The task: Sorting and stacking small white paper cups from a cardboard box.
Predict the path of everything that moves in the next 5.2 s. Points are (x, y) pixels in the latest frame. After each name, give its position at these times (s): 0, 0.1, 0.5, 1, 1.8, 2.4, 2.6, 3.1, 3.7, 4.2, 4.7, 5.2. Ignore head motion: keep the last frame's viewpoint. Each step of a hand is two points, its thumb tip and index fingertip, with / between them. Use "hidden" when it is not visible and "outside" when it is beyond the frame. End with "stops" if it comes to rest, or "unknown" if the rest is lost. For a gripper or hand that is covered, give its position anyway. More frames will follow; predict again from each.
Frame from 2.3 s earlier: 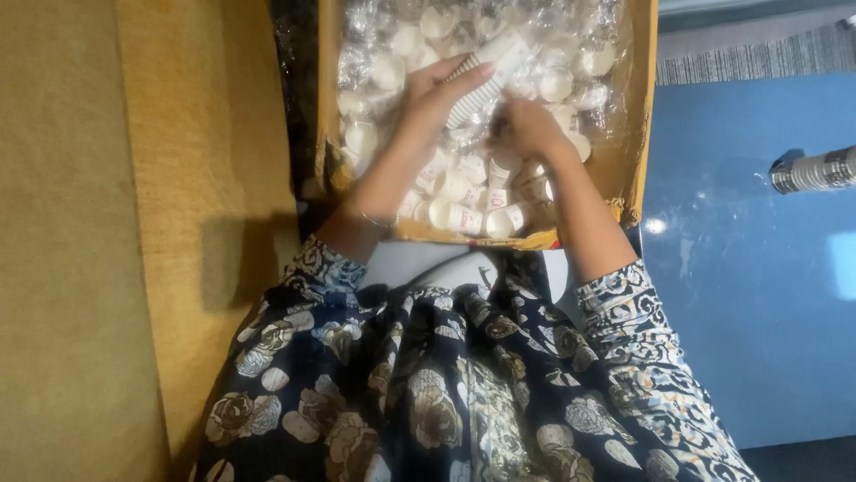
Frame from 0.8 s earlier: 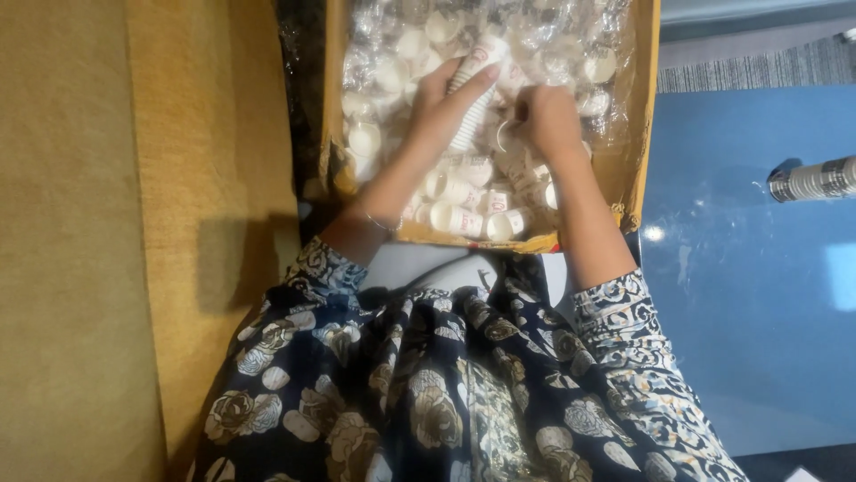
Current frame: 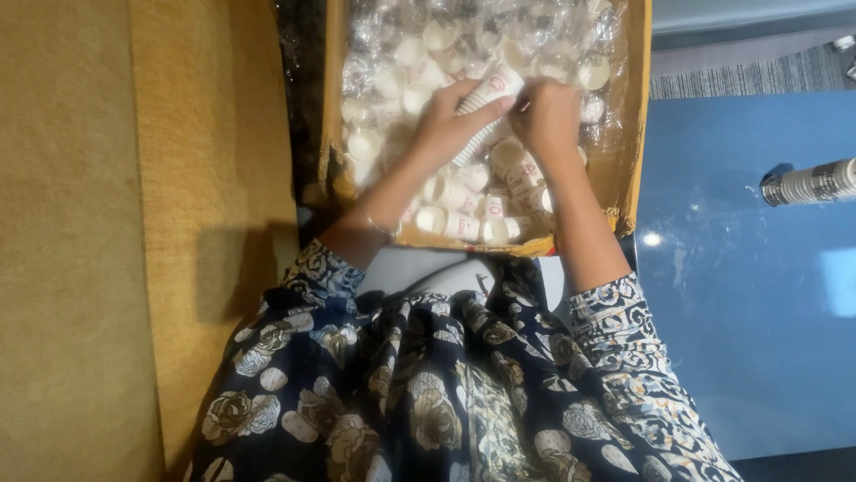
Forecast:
small white paper cup: hidden hidden hidden hidden hidden hidden hidden (548, 84) (531, 62) (527, 72) hidden hidden
small white paper cup: hidden hidden hidden hidden hidden hidden hidden hidden hidden hidden (543, 89) (522, 69)
left hand: (507, 104)/(498, 92) (506, 106)/(497, 93) (507, 108)/(492, 91) (510, 114)/(495, 104) (494, 87)/(484, 84) (509, 101)/(494, 91) (513, 106)/(499, 98) (510, 105)/(492, 102) (511, 109)/(497, 103) (515, 113)/(499, 101) (504, 97)/(495, 94) (509, 111)/(498, 106)
right hand: (518, 102)/(519, 102) (513, 106)/(521, 104) (524, 88)/(532, 82) (526, 85)/(540, 80) (541, 94)/(528, 73) (513, 129)/(518, 129) (516, 101)/(517, 81) (528, 67)/(534, 74) (533, 80)/(540, 72) (532, 69)/(546, 62) (542, 85)/(529, 69) (532, 82)/(540, 89)

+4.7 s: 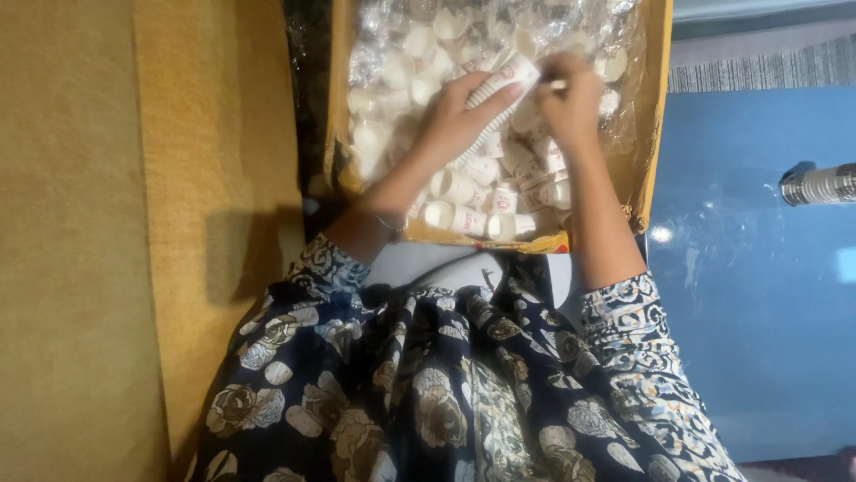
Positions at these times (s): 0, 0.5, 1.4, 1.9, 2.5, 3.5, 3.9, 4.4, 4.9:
stack of white paper cups: (494, 103) (498, 112) (483, 98) (487, 97) (499, 106) (478, 81) (490, 94) (490, 91) (486, 85)
small white paper cup: (556, 84) (535, 64) hidden hidden hidden hidden hidden hidden hidden
small white paper cup: hidden hidden hidden (548, 62) (526, 77) hidden hidden hidden hidden
small white paper cup: hidden hidden hidden hidden hidden (507, 97) (561, 51) (530, 58) hidden
left hand: (516, 93)/(507, 89) (521, 107)/(509, 102) (506, 85)/(496, 91) (510, 83)/(500, 89) (522, 101)/(509, 96) (490, 60)/(487, 70) (508, 78)/(500, 80) (510, 90)/(495, 89) (505, 76)/(492, 67)
right hand: (555, 81)/(542, 64) (545, 77)/(553, 85) (488, 145)/(499, 127) (555, 63)/(563, 15) (521, 91)/(517, 65) (504, 128)/(521, 66) (551, 47)/(556, 34) (545, 50)/(542, 51) (534, 84)/(523, 78)

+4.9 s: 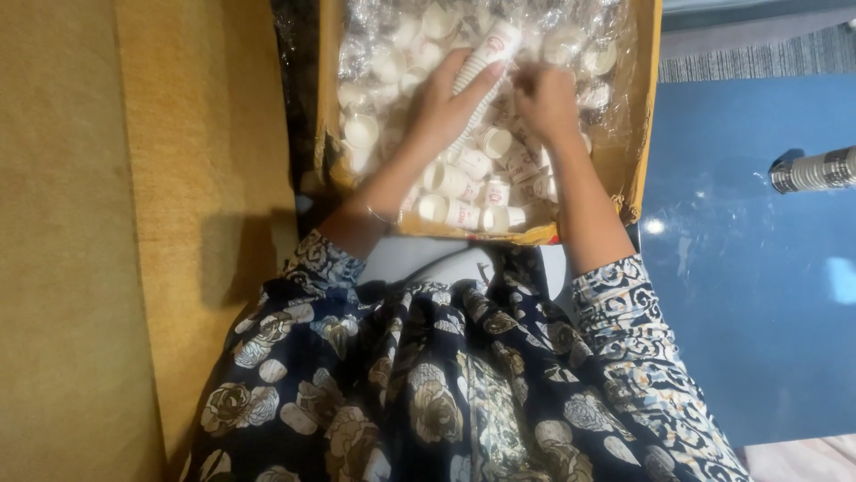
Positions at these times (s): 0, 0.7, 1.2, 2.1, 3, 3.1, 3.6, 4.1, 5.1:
stack of white paper cups: (479, 80) (483, 84) (481, 83) (477, 73) (485, 93) (480, 87) (476, 84) (565, 42) (560, 145)
left hand: (497, 71)/(484, 63) (499, 88)/(482, 66) (498, 85)/(484, 67) (493, 82)/(477, 61) (504, 87)/(493, 80) (491, 69)/(476, 51) (469, 56)/(472, 46) (469, 82)/(464, 77) (437, 33)/(424, 21)
right hand: (527, 79)/(517, 74) (491, 120)/(507, 107) (496, 121)/(512, 112) (499, 106)/(512, 96) (516, 68)/(515, 60) (509, 76)/(502, 44) (448, 163)/(483, 41) (570, 72)/outside (649, 137)/(554, 117)

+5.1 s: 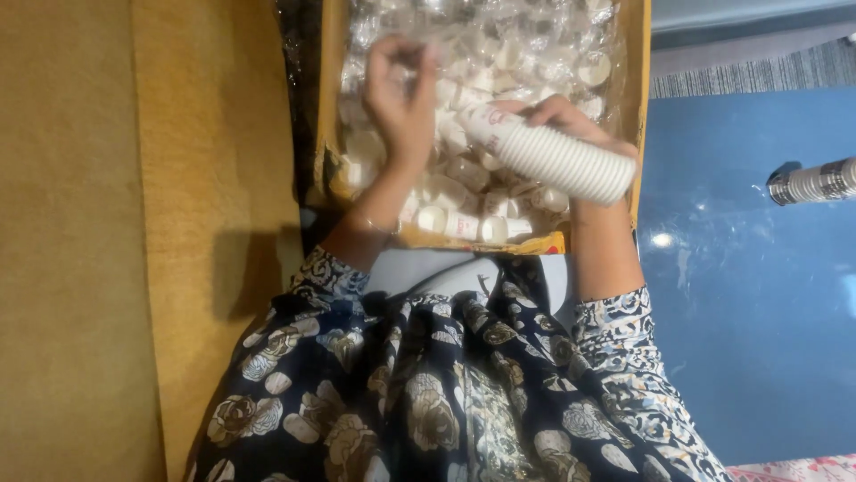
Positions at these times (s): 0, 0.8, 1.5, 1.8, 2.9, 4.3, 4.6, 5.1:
stack of white paper cups: (551, 155) (528, 122) (458, 143) (461, 136) (483, 102) (453, 120) (468, 102) (496, 69)
clear printed plastic sleeve: (417, 67) (439, 63) (445, 57) (452, 51) (480, 45) (450, 79) (468, 97) (497, 72)
left hand: (432, 50)/(420, 39) (459, 79)/(388, 15) (456, 52)/(405, 43) (470, 66)/(422, 25) (471, 78)/(422, 13) (448, 33)/(444, 44) (477, 54)/(467, 41) (471, 77)/(489, 64)
right hand: (637, 147)/(544, 128) (569, 177)/(525, 90) (460, 209)/(441, 129) (464, 201)/(445, 124) (479, 132)/(487, 77) (462, 137)/(436, 111) (474, 122)/(495, 104) (527, 109)/(533, 112)

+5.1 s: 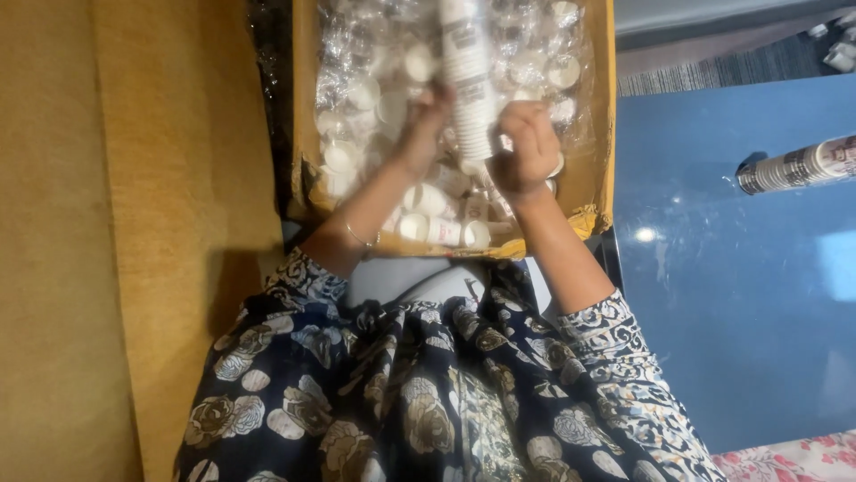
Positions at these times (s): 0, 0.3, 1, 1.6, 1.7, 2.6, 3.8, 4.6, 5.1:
stack of white paper cups: (469, 78) (418, 111) (435, 108) (465, 77) (474, 75) (514, 118) (522, 89) (520, 90) (529, 85)
clear printed plastic sleeve: (469, 80) (421, 119) (443, 119) (471, 83) (478, 80) (514, 118) (516, 90) (513, 91) (521, 86)
left hand: (445, 85)/(463, 72) (418, 67)/(417, 62) (414, 59)/(432, 63) (467, 111)/(471, 103) (474, 110)/(482, 109) (485, 172)/(486, 102) (446, 101)/(452, 83) (449, 96)/(452, 95) (462, 112)/(457, 93)
right hand: (500, 115)/(506, 118) (453, 143)/(453, 139) (459, 136)/(465, 136) (483, 112)/(489, 97) (485, 108)/(493, 97) (507, 77)/(500, 78) (541, 80)/(559, 57) (510, 98)/(556, 55) (466, 115)/(594, 60)

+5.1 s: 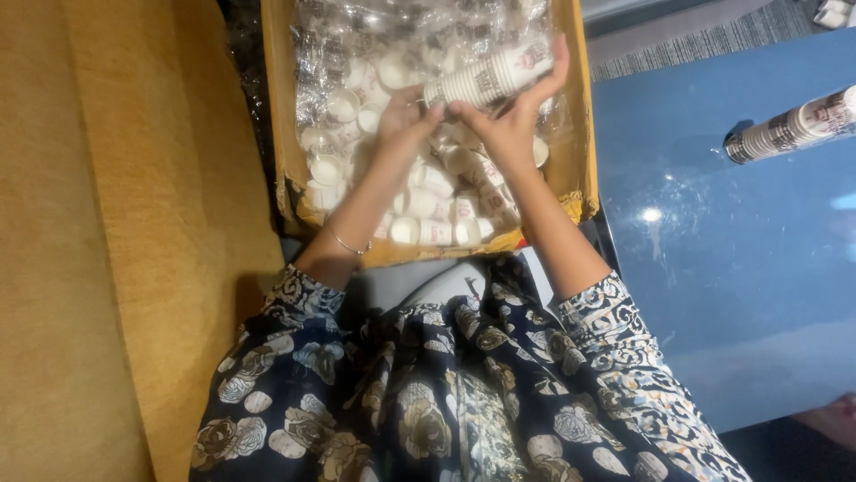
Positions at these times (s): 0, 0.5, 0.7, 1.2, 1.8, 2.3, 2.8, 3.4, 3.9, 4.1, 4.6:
stack of white paper cups: (492, 76) (748, 83) (855, 169) (783, 158) stops
clear printed plastic sleeve: (487, 78) (748, 83) (855, 169) (783, 158) stops
left hand: (441, 110)/(435, 91) (451, 149)/(445, 131) (458, 158)/(454, 141) (461, 163)/(454, 154) (464, 166)/(458, 163) (467, 166)/(462, 157) (451, 207)/(442, 193) (453, 204)/(452, 172) (449, 160)/(422, 102) (444, 152)/(423, 130) (415, 116)/(405, 105)
right hand: (444, 112)/(566, 41) (672, 80)/(827, 124) (793, 158)/outside (712, 168)/(771, 169) (714, 165)/(797, 170) (723, 117)/(785, 117) (399, 113)/(390, 105) (434, 80)/(445, 94) (497, 48)/(490, 42) (477, 75)/(461, 78) (440, 136)/(451, 121)

